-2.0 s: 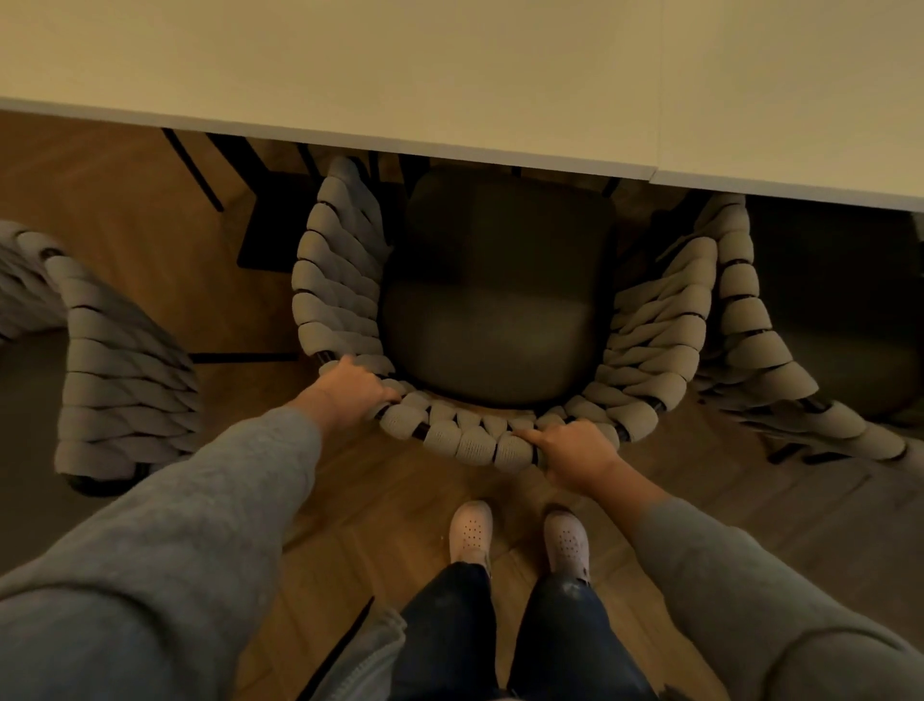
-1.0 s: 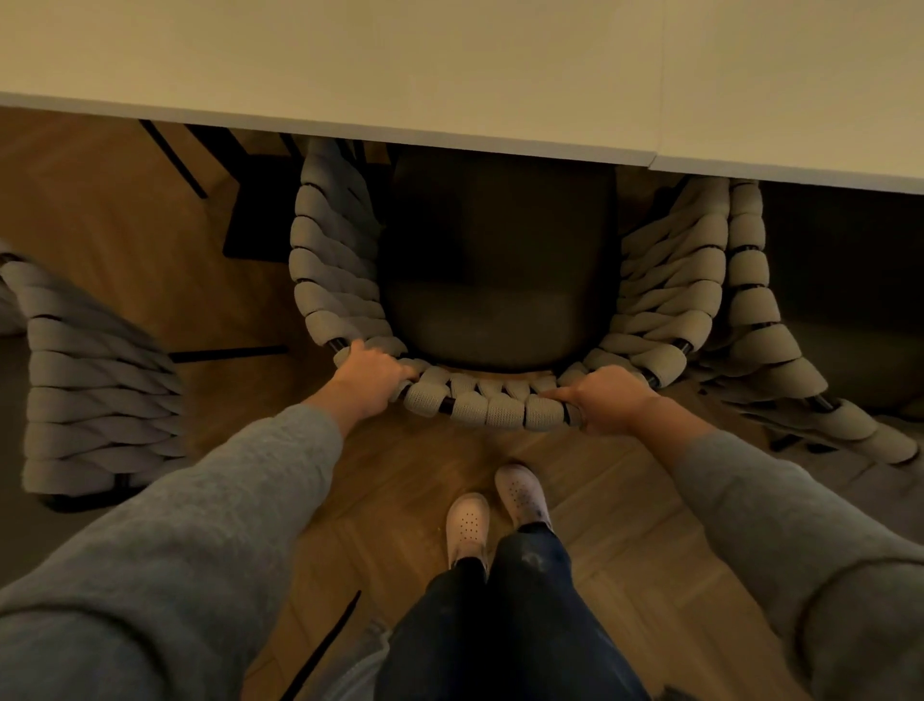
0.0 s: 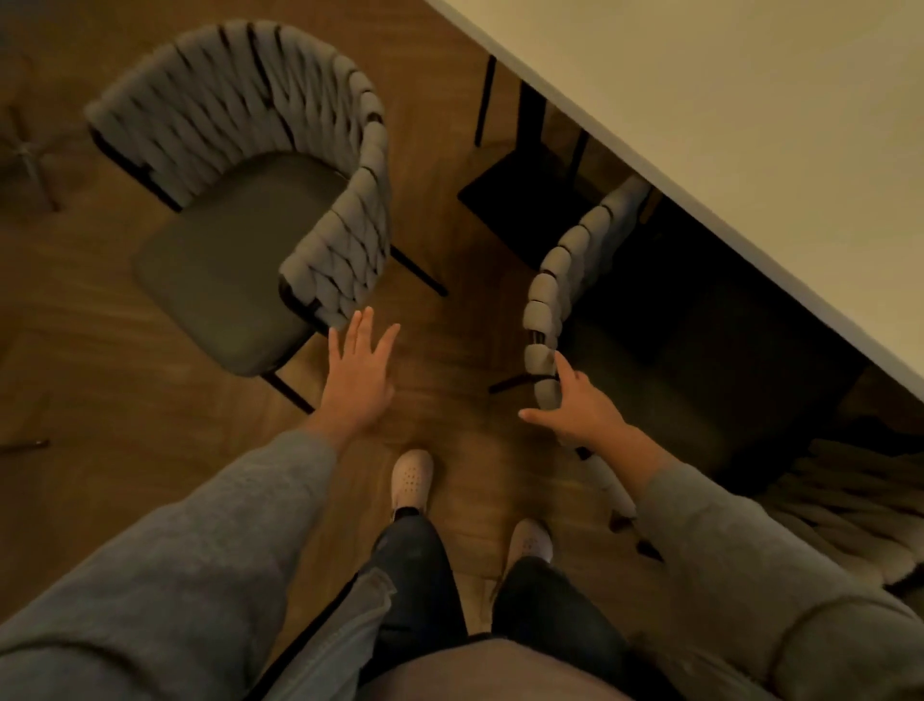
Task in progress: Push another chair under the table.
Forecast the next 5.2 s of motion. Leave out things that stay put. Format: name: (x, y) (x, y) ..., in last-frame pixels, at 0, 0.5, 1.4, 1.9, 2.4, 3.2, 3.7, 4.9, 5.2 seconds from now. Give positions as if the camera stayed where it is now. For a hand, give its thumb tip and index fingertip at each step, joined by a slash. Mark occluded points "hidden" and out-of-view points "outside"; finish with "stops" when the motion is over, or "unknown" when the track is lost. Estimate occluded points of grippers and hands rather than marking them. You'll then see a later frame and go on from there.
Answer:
woven chair with olive seat: (260, 231) (260, 231) (260, 217) (212, 265) (196, 283) (257, 345) (283, 379) (331, 233) (321, 233)
left hand: (387, 378)/(391, 320) (331, 285)/(322, 221) (334, 246)/(334, 227) (205, 370)/(228, 342) (280, 339)/(260, 305) (301, 479)/(310, 443) (246, 555)/(271, 520) (179, 289)/(220, 291) (163, 235)/(206, 250)
right hand: (517, 413)/(553, 350) (442, 314)/(472, 256) (357, 173)/(340, 168) (288, 306)/(259, 285) (310, 245)/(297, 248) (353, 421)/(347, 403) (394, 471)/(384, 450) (378, 336)/(379, 309) (324, 358)/(335, 334)

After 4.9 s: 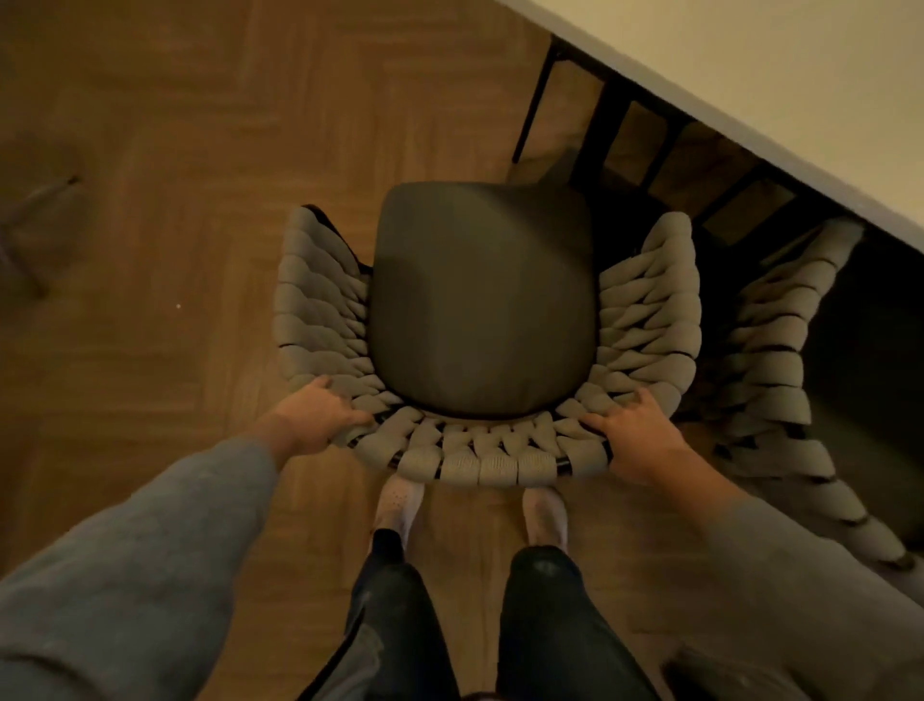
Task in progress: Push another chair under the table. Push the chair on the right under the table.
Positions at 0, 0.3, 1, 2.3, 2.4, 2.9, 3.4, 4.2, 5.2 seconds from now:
woven chair with olive seat: (487, 321) (510, 327) (537, 327) (546, 310) (548, 311) (559, 304) (587, 280) (605, 302) (605, 302)
left hand: (336, 422)/(377, 413) (306, 359)/(352, 365) (336, 287)/(326, 291) (376, 274)/(375, 276) (378, 271)/(375, 272) (392, 229)/(385, 226) (445, 184)/(435, 187) (474, 128)/(433, 133) outside
right hand: (599, 452)/(578, 413) (539, 488)/(531, 450) (548, 461)/(615, 466) (638, 406)/(666, 421) (642, 403)/(670, 417) (645, 390)/(673, 411) (657, 334)/(688, 363) (575, 229)/(640, 212) outside

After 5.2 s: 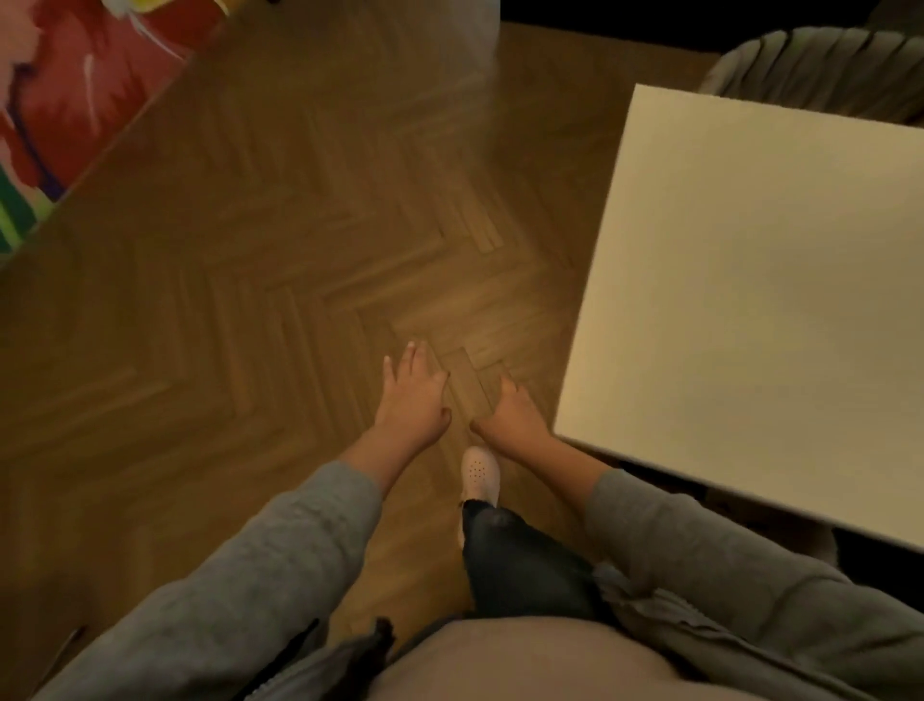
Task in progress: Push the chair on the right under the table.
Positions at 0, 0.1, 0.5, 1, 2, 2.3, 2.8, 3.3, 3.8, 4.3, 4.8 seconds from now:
woven chair with dark green seat: (823, 79) (823, 79) (823, 79) (823, 79) (831, 116) (826, 132) (816, 149) (813, 161) (788, 145) (766, 152) (763, 182)
left hand: (448, 404)/(441, 364) (434, 355)/(428, 321) (460, 200)/(466, 183) (545, 56)/(562, 51) (839, 25)/(854, 52) (869, 39)/(867, 71) (901, 69)/(892, 93) (914, 72)/(894, 94) (871, 40)/(857, 62) (857, 43)/(842, 59) (864, 63)/(845, 79)
right hand: (468, 421)/(502, 378) (460, 370)/(500, 331) (511, 206)/(552, 186) (600, 64)/(637, 51) (790, 23)/(808, 65) (806, 32)/(803, 66) (809, 35)/(802, 80) (797, 58)/(802, 82) (765, 32)/(771, 52) (749, 30)/(757, 49) (752, 53)/(760, 69)

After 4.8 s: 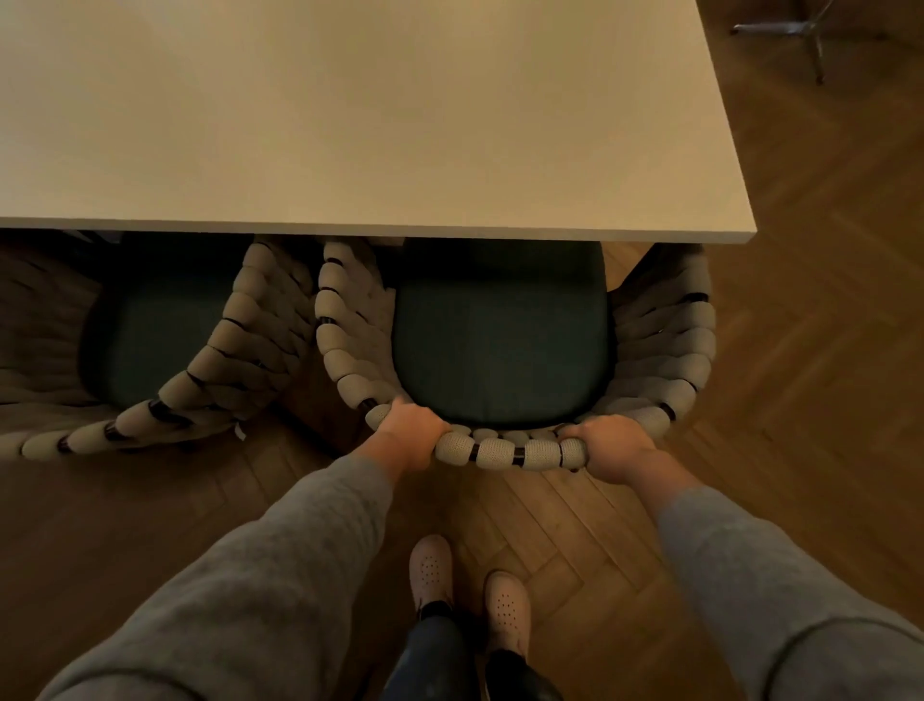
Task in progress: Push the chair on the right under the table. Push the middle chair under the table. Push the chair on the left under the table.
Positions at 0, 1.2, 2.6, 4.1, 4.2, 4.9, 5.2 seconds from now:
woven chair with dark green seat: (502, 332) (519, 344) (519, 344) (519, 344) (519, 344) hidden hidden
woven chair with dark green seat: (159, 332) (159, 332) (128, 361) (188, 338) (191, 326) stops
left hand: (429, 447)/(445, 435) (115, 489)/(104, 416) outside outside outside outside outside
right hand: (578, 453)/(555, 441) (193, 458)/(190, 389) (69, 492)/(81, 473) (18, 477)/(81, 424) outside/(30, 405) outside outside

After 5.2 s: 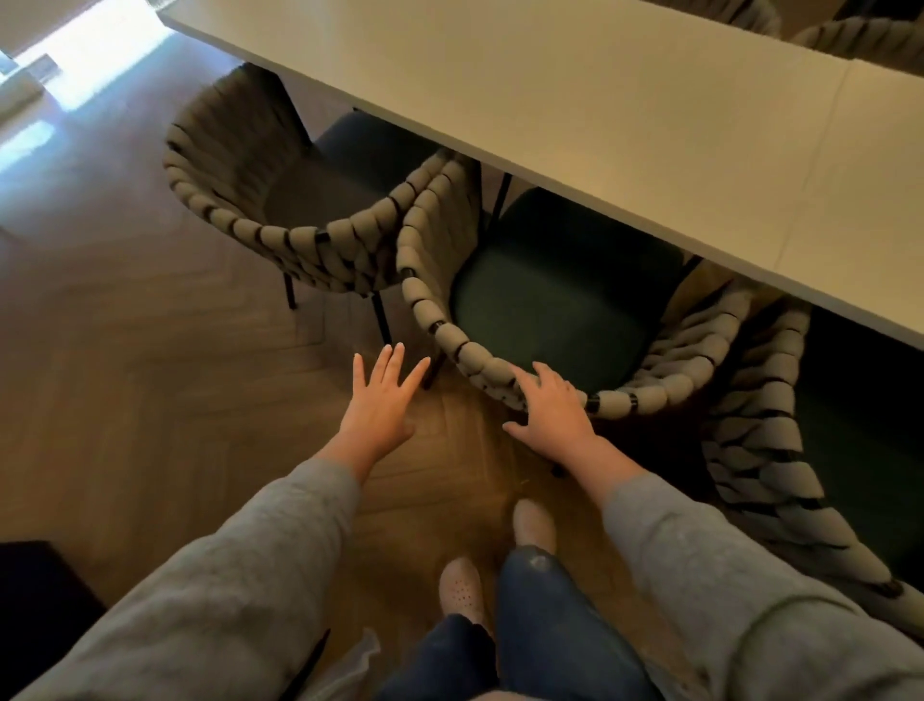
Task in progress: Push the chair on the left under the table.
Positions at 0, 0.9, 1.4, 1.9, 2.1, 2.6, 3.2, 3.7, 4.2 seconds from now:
woven chair with olive seat: (321, 188) (321, 188) (322, 189) (298, 199) (281, 203) (267, 179) (273, 156) (275, 161) (274, 164)
left hand: (412, 414)/(425, 349) (264, 260)/(285, 208) (201, 210)/(232, 211) (174, 232)/(203, 233) (154, 241)/(188, 236) (138, 203)/(169, 202) (147, 167)/(179, 169) (148, 173)/(179, 177) (142, 194)/(186, 182)
right hand: (502, 421)/(514, 363) (322, 256)/(327, 205) (278, 249)/(285, 232) (255, 272)/(260, 262) (233, 279)/(238, 269) (210, 240)/(217, 234) (216, 201)/(221, 198) (225, 214)/(230, 207) (197, 183)/(224, 154)

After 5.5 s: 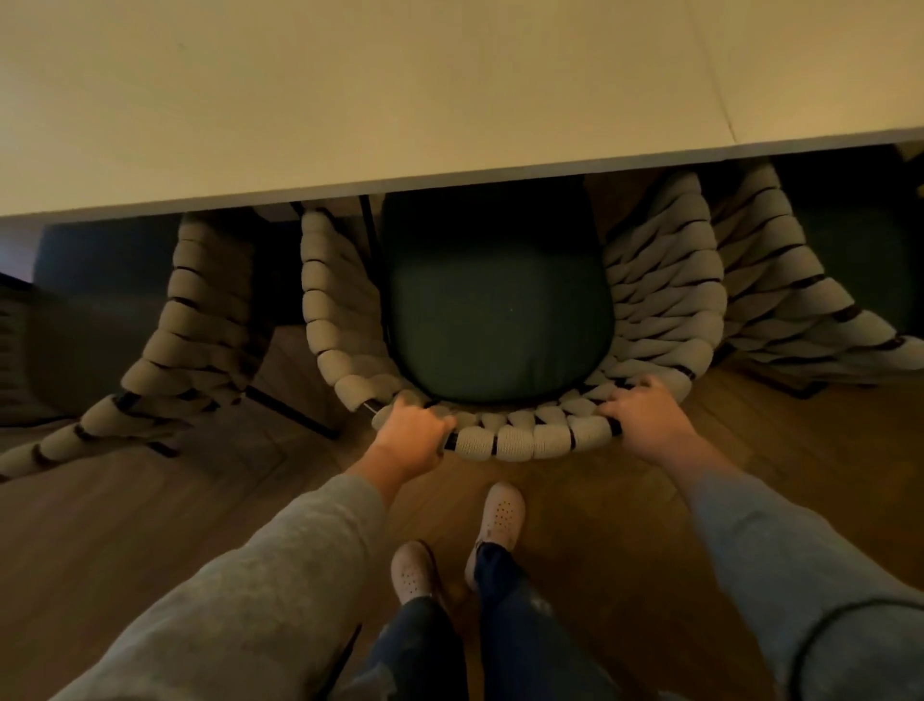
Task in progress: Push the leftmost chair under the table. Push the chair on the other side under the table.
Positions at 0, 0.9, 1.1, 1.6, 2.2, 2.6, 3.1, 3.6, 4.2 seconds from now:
woven chair with dark green seat: (498, 306) (479, 297) (479, 297) (487, 282) (487, 282) (487, 282) hidden hidden hidden
left hand: (440, 439)/(444, 427) (401, 414)/(415, 393) (398, 418)/(411, 394) (402, 450)/(407, 375) outside outside outside outside outside
right hand: (613, 426)/(591, 408) (579, 407)/(554, 386) (573, 409)/(550, 389) (446, 452)/(453, 370) (8, 513)/outside outside outside outside outside

